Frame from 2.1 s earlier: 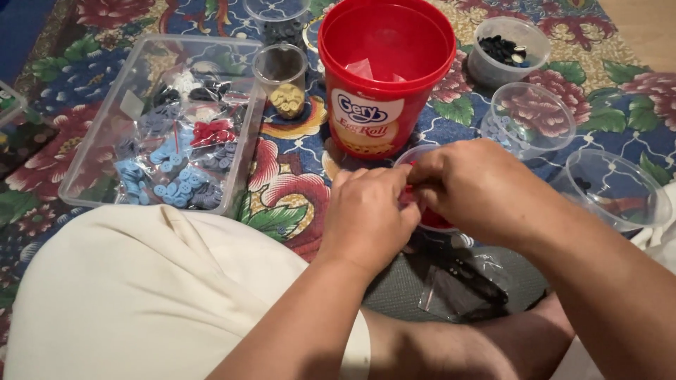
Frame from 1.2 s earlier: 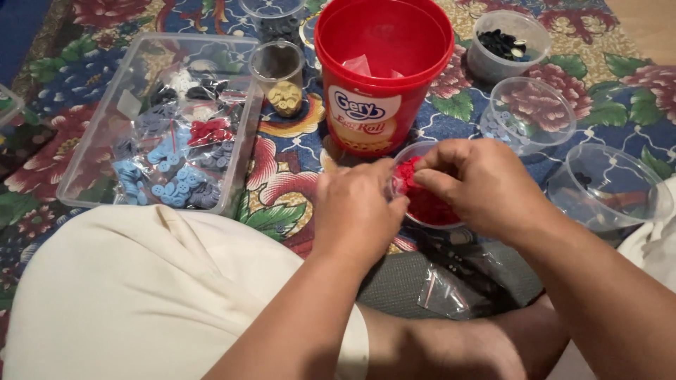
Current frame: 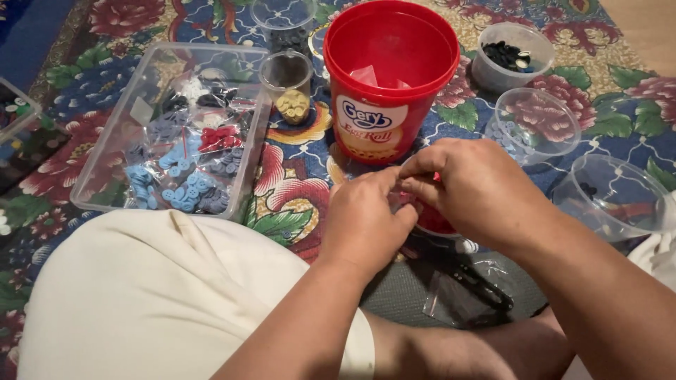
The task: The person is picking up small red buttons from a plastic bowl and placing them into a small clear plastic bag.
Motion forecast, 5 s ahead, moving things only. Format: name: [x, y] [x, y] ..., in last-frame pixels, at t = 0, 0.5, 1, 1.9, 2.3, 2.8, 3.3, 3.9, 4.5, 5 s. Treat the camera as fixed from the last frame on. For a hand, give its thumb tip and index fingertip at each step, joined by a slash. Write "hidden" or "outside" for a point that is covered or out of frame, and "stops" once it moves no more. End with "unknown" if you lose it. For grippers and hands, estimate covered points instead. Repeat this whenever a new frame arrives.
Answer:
small clear zip bag: [399, 199] [330, 160] [393, 186] [331, 152] [381, 189] [397, 197] [388, 185] [352, 164] [399, 197] [398, 199]
left hand: [404, 209]/[406, 183] [346, 170]/[322, 143] [403, 204]/[393, 169] [346, 163]/[324, 136] [390, 199]/[379, 167] [406, 210]/[399, 175] [395, 193]/[387, 164] [372, 172]/[350, 142] [410, 214]/[399, 174] [406, 210]/[405, 182]
right hand: [411, 189]/[408, 180] [437, 208]/[434, 201] [417, 188]/[414, 188] [433, 205]/[428, 199] [430, 190]/[431, 191] [411, 192]/[408, 186] [414, 171]/[401, 166] [434, 206]/[422, 197] [409, 197]/[401, 189] [409, 193]/[399, 182]

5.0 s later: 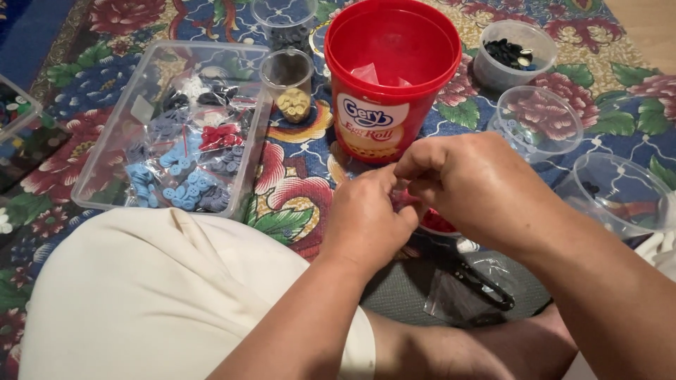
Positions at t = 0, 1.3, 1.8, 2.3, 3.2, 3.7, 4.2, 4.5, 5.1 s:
small clear zip bag: [401, 197] [406, 193] [397, 195] [411, 190] [346, 162] [396, 188] [390, 197] [412, 208] [413, 212]
left hand: [410, 209]/[408, 181] [406, 207]/[407, 175] [404, 196]/[405, 164] [421, 204]/[415, 202] [364, 172]/[350, 160] [400, 201]/[399, 184] [400, 193]/[395, 185] [413, 189]/[425, 170] [412, 188]/[417, 185]
right hand: [413, 192]/[403, 181] [427, 193]/[411, 177] [404, 185]/[405, 191] [431, 162]/[429, 168] [424, 213]/[425, 204] [410, 170]/[402, 170] [389, 189]/[398, 199] [424, 174]/[427, 174] [434, 191]/[427, 196]

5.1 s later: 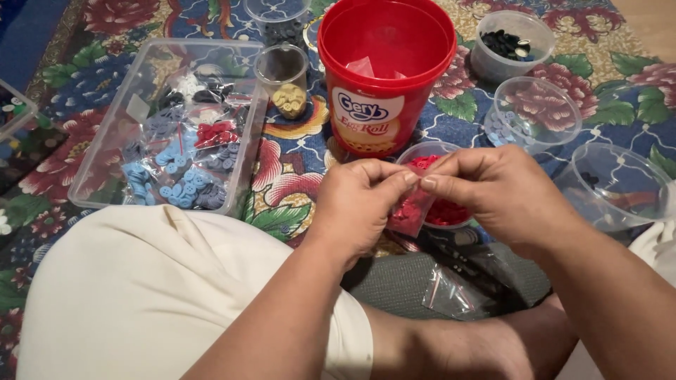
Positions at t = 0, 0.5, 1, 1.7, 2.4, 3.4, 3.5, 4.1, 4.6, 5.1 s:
small clear zip bag: [410, 207] [411, 190] [411, 196] [376, 164] [224, 154] stops
small clear zip bag: hidden hidden hidden hidden [357, 176] [357, 176] [357, 176] [357, 176] [357, 176] [339, 178]
left hand: [407, 183]/[413, 179] [400, 168]/[405, 164] [408, 176]/[413, 179] [372, 156]/[378, 155] [318, 166]/[327, 163] [393, 242]/[385, 199] [394, 245]/[391, 213] [412, 254]/[410, 259] [370, 226]/[375, 220] [355, 230]/[356, 189]
right hand: [429, 185]/[422, 190] [439, 168]/[431, 172] [438, 169]/[434, 179] [434, 159]/[426, 148] [421, 297]/[409, 283] [438, 299]/[420, 257] [448, 294]/[432, 254] [447, 281]/[427, 245] [414, 275]/[394, 247] [394, 281]/[371, 250]

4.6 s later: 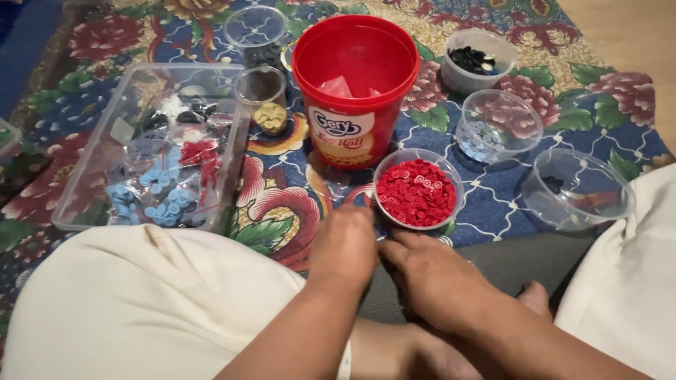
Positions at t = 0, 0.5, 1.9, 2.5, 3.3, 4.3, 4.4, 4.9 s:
small clear zip bag: [334, 187] [321, 189] [366, 209] [360, 222] [358, 199] [371, 197] [371, 196] [344, 175]
left hand: [355, 233]/[359, 228] [341, 238]/[341, 199] [377, 224]/[367, 220] [380, 247]/[376, 229] [388, 221]/[374, 198] [395, 211]/[380, 184] [398, 212]/[379, 185] [374, 186]/[350, 161]
right hand: [398, 278]/[378, 253] [378, 285]/[355, 257] [386, 213]/[383, 209] [385, 237]/[382, 247] [418, 194]/[409, 188] [389, 185]/[377, 182] [391, 195]/[378, 188] [419, 211]/[411, 204]

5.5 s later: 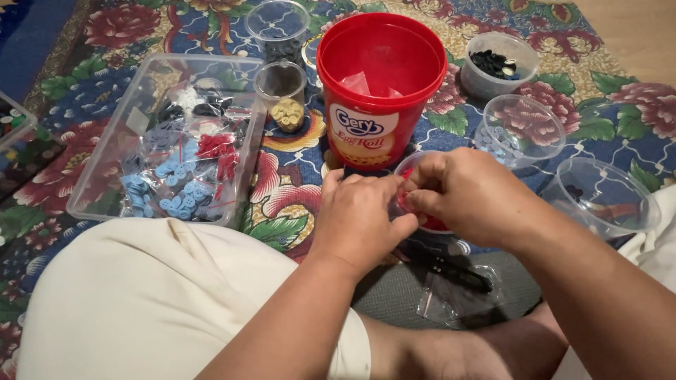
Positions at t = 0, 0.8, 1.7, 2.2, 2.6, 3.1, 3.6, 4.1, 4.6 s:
small clear zip bag: [398, 202] [328, 160] [397, 203] [398, 204] [353, 176] [395, 200] [400, 205] [390, 192] [367, 185]
left hand: [415, 220]/[400, 183] [353, 159]/[321, 136] [416, 216]/[399, 181] [415, 211]/[408, 196] [369, 180]/[348, 153] [406, 210]/[392, 182] [411, 213]/[407, 195] [401, 194]/[387, 168] [386, 194]/[368, 164]
right hand: [411, 202]/[406, 203] [435, 219]/[424, 213] [414, 198]/[407, 194] [405, 194]/[400, 192] [423, 200]/[420, 179] [426, 182]/[417, 176] [408, 203]/[403, 198] [419, 174]/[408, 172] [435, 206]/[423, 199]

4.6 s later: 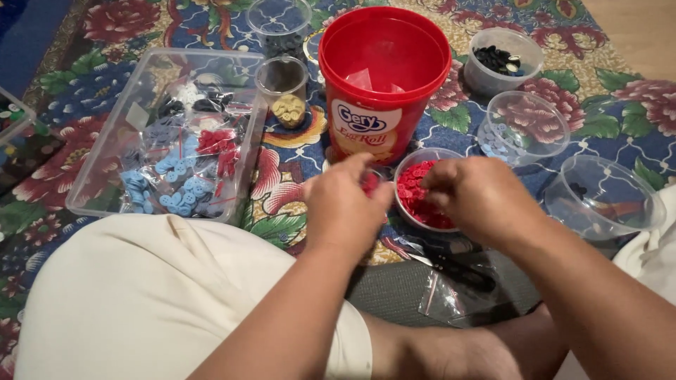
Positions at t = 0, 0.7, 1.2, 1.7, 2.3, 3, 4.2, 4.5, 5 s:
small clear zip bag: [370, 182] [405, 206] [361, 177] [402, 207] [400, 201] [401, 197] [397, 208] [371, 195] [394, 207]
left hand: [389, 191]/[371, 161] [416, 212]/[412, 199] [385, 183]/[362, 154] [411, 223]/[401, 191] [419, 216]/[406, 198] [414, 214]/[412, 192] [420, 223]/[422, 217] [392, 212]/[373, 198] [406, 220]/[397, 207]
right hand: [438, 203]/[426, 196] [406, 193]/[404, 187] [410, 212]/[413, 212] [431, 220]/[425, 218] [409, 200]/[403, 197] [424, 185]/[408, 181] [418, 208]/[410, 217] [432, 224]/[427, 220] [394, 207]/[389, 200]

